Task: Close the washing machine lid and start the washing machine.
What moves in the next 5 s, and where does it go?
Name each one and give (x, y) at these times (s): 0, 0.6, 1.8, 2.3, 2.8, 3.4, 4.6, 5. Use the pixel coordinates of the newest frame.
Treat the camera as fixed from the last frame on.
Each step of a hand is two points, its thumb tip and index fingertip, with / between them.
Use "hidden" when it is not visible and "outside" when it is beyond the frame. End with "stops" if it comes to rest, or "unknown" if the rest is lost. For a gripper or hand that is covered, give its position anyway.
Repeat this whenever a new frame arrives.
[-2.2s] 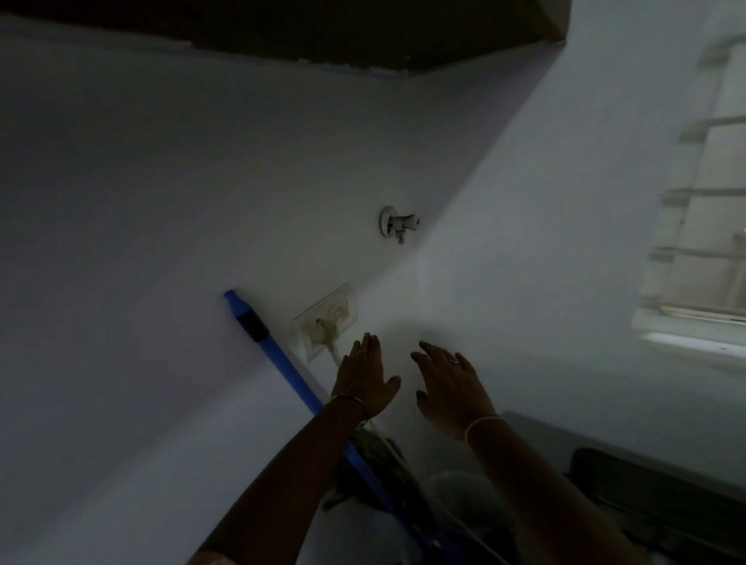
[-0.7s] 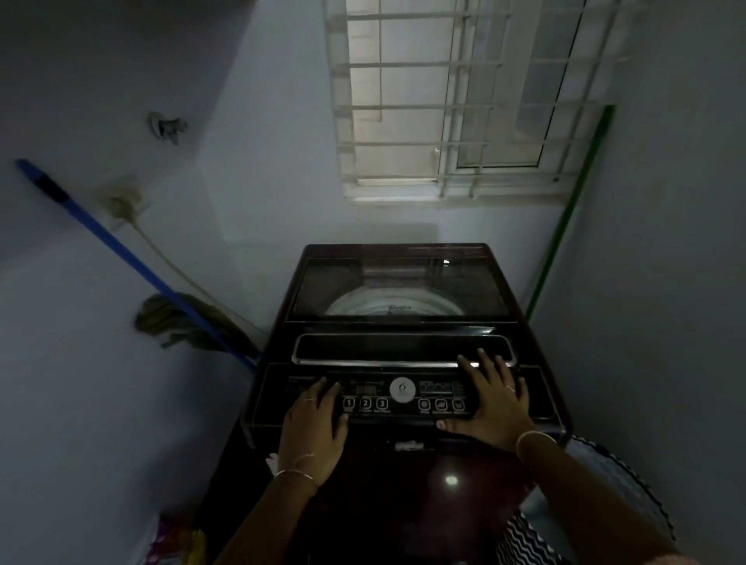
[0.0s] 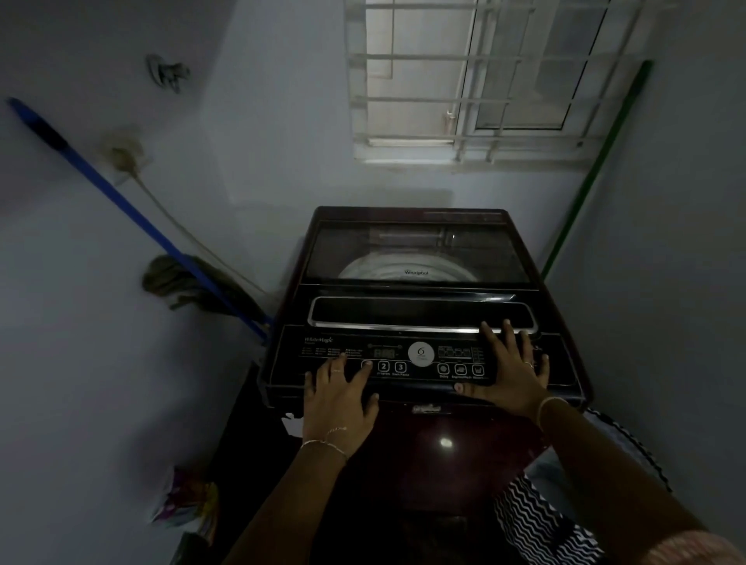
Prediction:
left hand: (376, 391)/(369, 355) (384, 416)/(382, 355) (387, 395)/(385, 353) (387, 398)/(385, 354) (387, 404)/(385, 354) (398, 419)/(391, 354) (401, 418)/(401, 357) (403, 423)/(400, 356)

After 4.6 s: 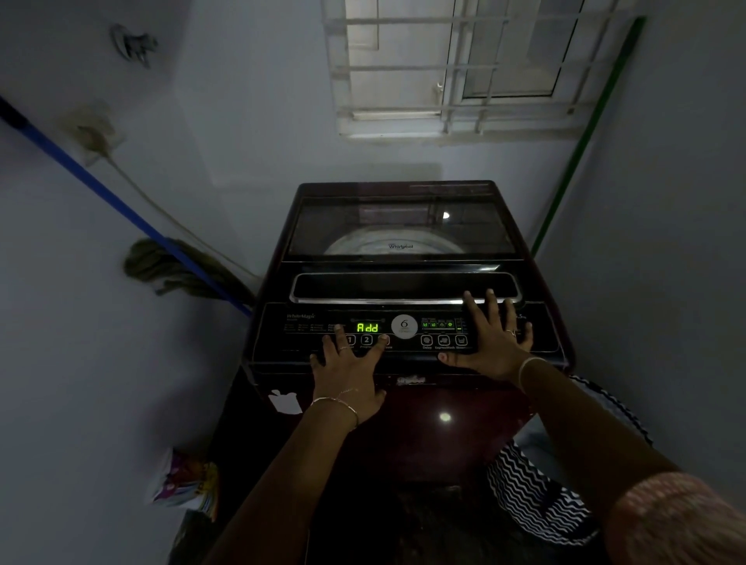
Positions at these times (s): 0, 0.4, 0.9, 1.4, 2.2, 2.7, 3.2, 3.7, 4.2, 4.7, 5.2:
left hand: (385, 390)/(383, 330) (387, 395)/(382, 330) (386, 393)/(383, 330) (383, 396)/(383, 330) (422, 374)/(422, 329) (433, 364)/(429, 326) (432, 362)/(436, 325) (431, 364)/(435, 325) (424, 358)/(436, 326) (419, 362)/(435, 328) (422, 366)/(434, 326)

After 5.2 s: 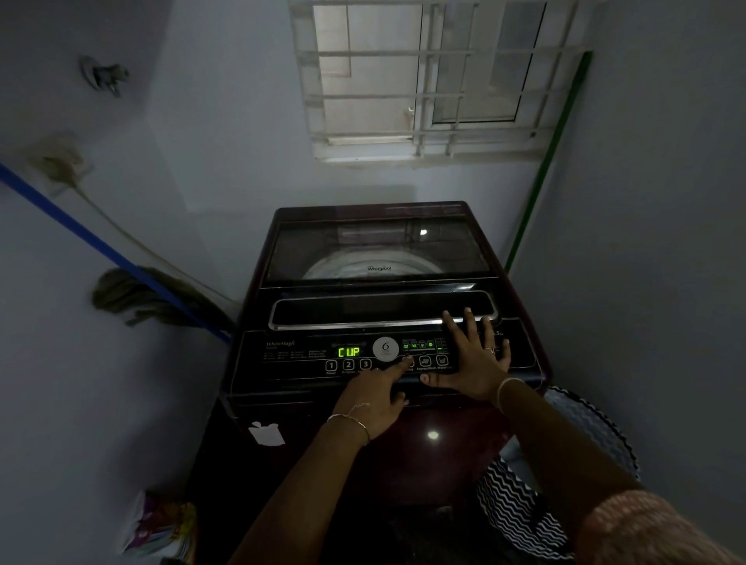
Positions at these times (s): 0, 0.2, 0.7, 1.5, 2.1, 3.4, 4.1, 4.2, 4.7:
left hand: (405, 389)/(414, 348) (406, 394)/(413, 349) (410, 393)/(413, 346) (412, 405)/(420, 349) (414, 391)/(430, 347) (417, 402)/(429, 350) (426, 410)/(429, 348) (426, 413)/(428, 349) (431, 419)/(428, 349)
right hand: (420, 380)/(445, 312) (420, 381)/(445, 311) (419, 381)/(446, 311) (420, 380)/(445, 312) (425, 386)/(445, 312) (436, 386)/(477, 317) stops

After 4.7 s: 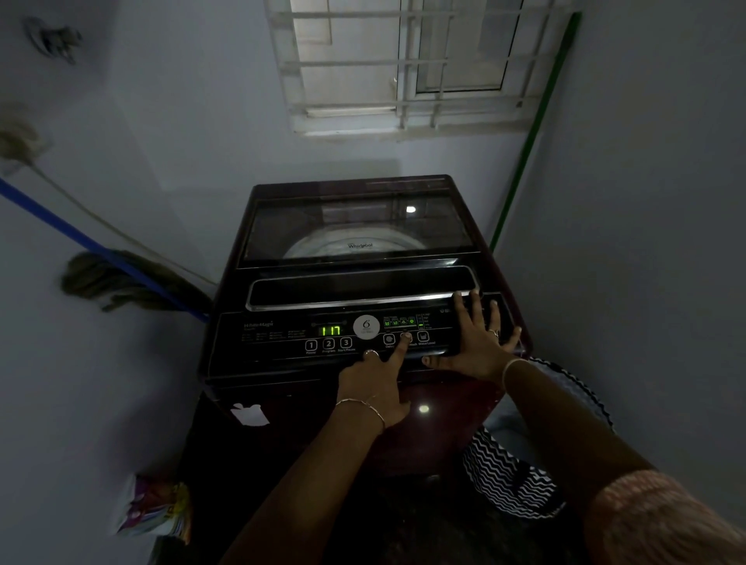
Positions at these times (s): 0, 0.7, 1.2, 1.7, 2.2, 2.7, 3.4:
left hand: (412, 395)/(409, 326) (419, 387)/(413, 321) (427, 376)/(431, 320) (423, 372)/(430, 319) (425, 373)/(430, 319) stops

